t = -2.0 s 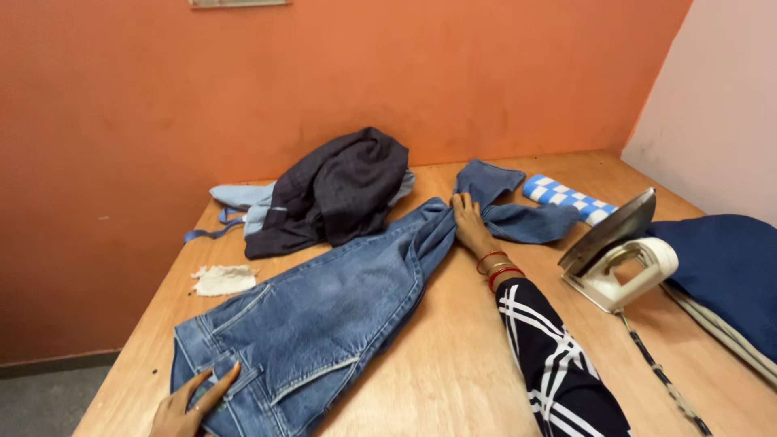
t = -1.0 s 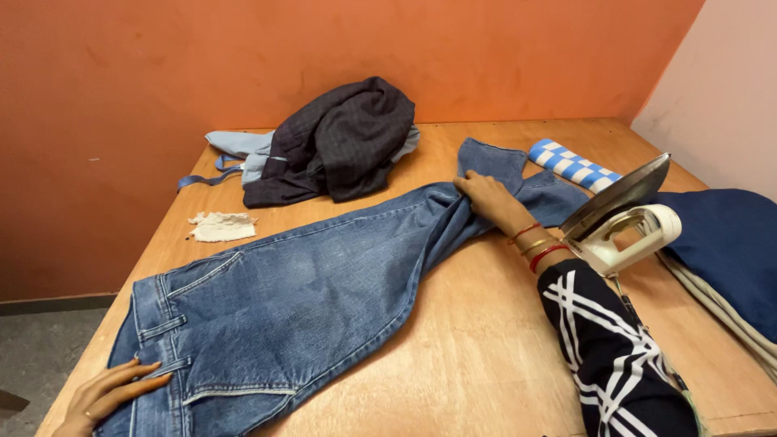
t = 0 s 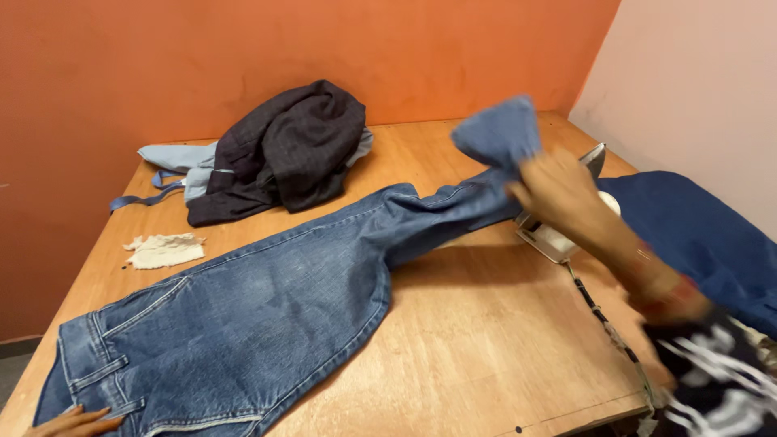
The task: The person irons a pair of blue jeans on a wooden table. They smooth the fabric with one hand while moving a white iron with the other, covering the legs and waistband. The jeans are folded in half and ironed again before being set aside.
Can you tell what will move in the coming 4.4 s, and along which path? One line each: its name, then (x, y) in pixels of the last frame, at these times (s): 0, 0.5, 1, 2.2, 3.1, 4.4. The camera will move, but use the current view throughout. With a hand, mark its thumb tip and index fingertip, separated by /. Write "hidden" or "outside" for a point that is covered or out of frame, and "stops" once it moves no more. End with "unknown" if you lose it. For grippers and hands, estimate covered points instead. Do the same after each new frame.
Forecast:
blue jeans: (310, 273) (324, 271) (316, 272) (321, 272) (326, 263) (324, 272)
left hand: (117, 431)/(140, 412) (132, 410)/(140, 386) (117, 380)/(112, 362) (250, 328)/(250, 295) (287, 328)/(292, 293) (278, 331)/(283, 293)
right hand: (513, 191)/(526, 173) (481, 255)/(475, 238) (472, 291)/(472, 281) (434, 156)/(433, 153) (399, 182)/(406, 163) (574, 225)/(596, 220)

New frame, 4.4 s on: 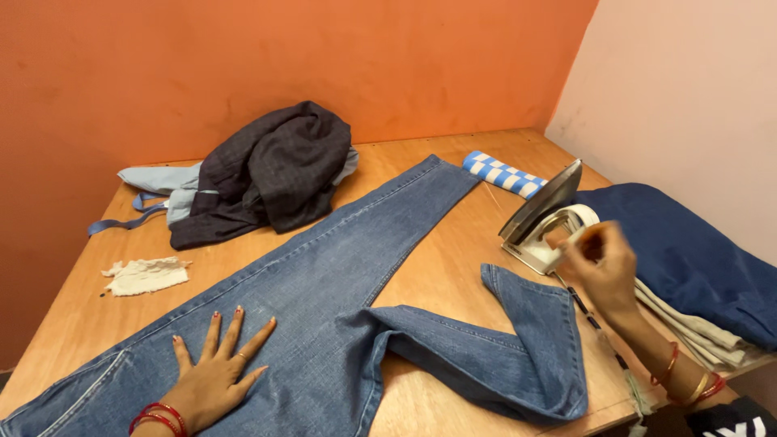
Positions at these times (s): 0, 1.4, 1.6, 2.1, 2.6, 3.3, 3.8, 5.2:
white clothes iron: (549, 223) (307, 290) (341, 267) (390, 226) (423, 205) (456, 180) (468, 187) (217, 309)
right hand: (559, 245)/(579, 239) (259, 275)/(284, 269) (305, 247)/(322, 249) (369, 199)/(388, 204) (403, 182)/(417, 184) (451, 156)/(459, 156) (466, 161)/(474, 165) (170, 298)/(187, 287)

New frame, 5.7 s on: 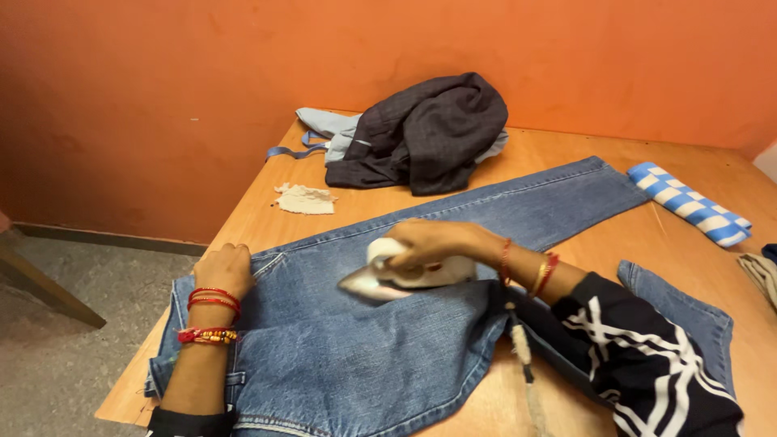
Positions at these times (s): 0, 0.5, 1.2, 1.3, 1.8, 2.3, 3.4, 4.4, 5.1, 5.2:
blue jeans: (419, 265) (419, 265) (419, 265) (419, 265) (419, 265) (419, 265) (405, 275) (409, 274) (408, 266) (408, 265)
white clothes iron: (407, 269) (512, 225) (555, 214) (563, 222) (631, 263) (636, 310) outside outside outside outside
left hand: (240, 269)/(239, 260) (310, 290)/(312, 270) (310, 286)/(308, 267) (308, 286)/(305, 269) (307, 295)/(309, 274) outside/(353, 414) (319, 380)/(326, 370) (721, 415)/(770, 381) (676, 253)/(692, 237) (649, 220)/(661, 199)
right hand: (390, 270)/(389, 263) (499, 196)/(515, 198) (549, 185)/(561, 186) (555, 192)/(571, 194) (615, 231)/(634, 243) (627, 288)/(636, 276) outside outside outside outside

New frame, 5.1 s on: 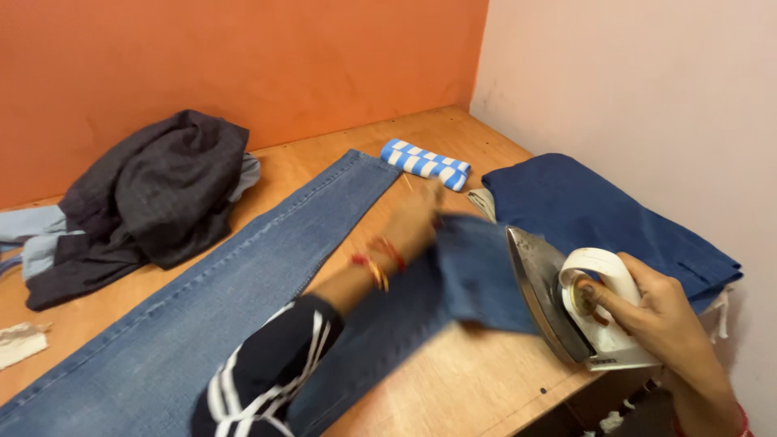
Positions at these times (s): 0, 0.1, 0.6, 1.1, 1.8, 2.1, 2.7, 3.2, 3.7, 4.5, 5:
blue jeans: (206, 346) (214, 341) (224, 336) (234, 326) (234, 339) stops
white clothes iron: (579, 303) (577, 303) (567, 294) (562, 296) (527, 299) (395, 320) (386, 308) (457, 225) (457, 210) (406, 325) (275, 430)
left hand: (430, 218)/(434, 201) (405, 196)/(404, 174) (437, 212)/(438, 194) (435, 201)/(441, 179) (357, 368)/(357, 312) (250, 417)/(246, 352) (254, 428)/(236, 356) (255, 426)/(238, 357) (255, 426)/(235, 358) outside outside
right hand: (590, 287)/(591, 278) (586, 285)/(587, 276) (571, 275)/(577, 272) (568, 280)/(576, 278) (512, 277)/(513, 260) (365, 302)/(384, 294) (361, 287)/(371, 276) (447, 198)/(460, 200) (445, 184)/(458, 186) (387, 310)/(388, 310) (251, 418)/(257, 388)

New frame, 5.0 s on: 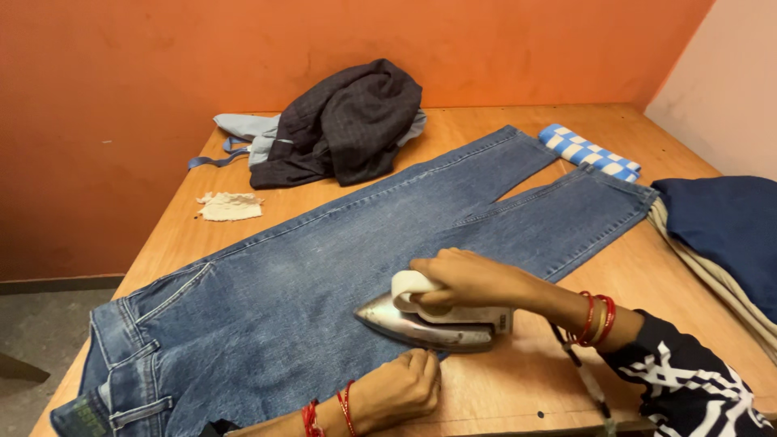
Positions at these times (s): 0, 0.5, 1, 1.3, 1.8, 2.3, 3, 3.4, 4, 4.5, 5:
blue jeans: (376, 255) (376, 255) (376, 255) (376, 255) (376, 255) (376, 255) (363, 242) (362, 247) (366, 244) (350, 228) (360, 234)
white clothes iron: (435, 316) (491, 240) (523, 269) (467, 312) (351, 397) (488, 291) (562, 230) (555, 233) (642, 197) (654, 185) (626, 187)
left hand: (420, 386)/(407, 371) (422, 381)/(413, 369) (409, 386)/(413, 375) outside/(324, 387) outside/(265, 386) outside/(270, 404) (204, 234)/(205, 235) (335, 260)/(333, 232) (494, 215)/(484, 200) (528, 187)/(559, 193) (464, 147)/(474, 136)
right hand: (422, 299)/(422, 283) (479, 215)/(484, 209) (501, 256)/(498, 256) (442, 308)/(438, 293) (338, 398)/(335, 371) (466, 280)/(464, 269) (566, 210)/(571, 193) (566, 219)/(572, 209) (659, 179)/(675, 181) (672, 170)/(687, 175) (646, 179)/(661, 178)

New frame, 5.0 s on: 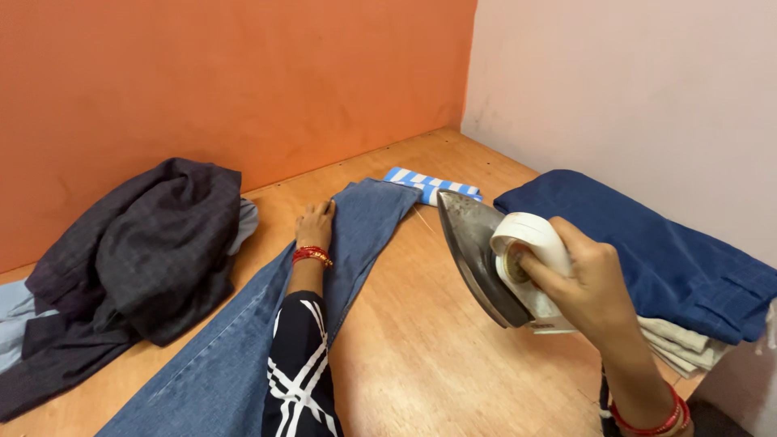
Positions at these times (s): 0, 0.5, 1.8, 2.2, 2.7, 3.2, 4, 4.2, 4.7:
blue jeans: (237, 358) (228, 363) (219, 375) (214, 378) (221, 378) (223, 377) (264, 408) (269, 400) outside
white clothes iron: (504, 263) (504, 267) (504, 269) (501, 270) (507, 264) (511, 265) (572, 251) (560, 268) (519, 290)
left hand: (326, 218)/(332, 202) (307, 230)/(318, 208) (310, 232)/(313, 224) (294, 239)/(298, 231) (368, 240)/(367, 238) (388, 248)/(378, 250) (489, 314)/(485, 309) (471, 341)/(470, 339) outside
right hand: (521, 251)/(535, 243) (518, 250)/(528, 244) (511, 252)/(530, 246) (512, 251)/(526, 245) (516, 246)/(531, 241) (519, 248)/(534, 241) (574, 221)/(600, 220) (561, 236)/(583, 230) (510, 263)/(525, 254)

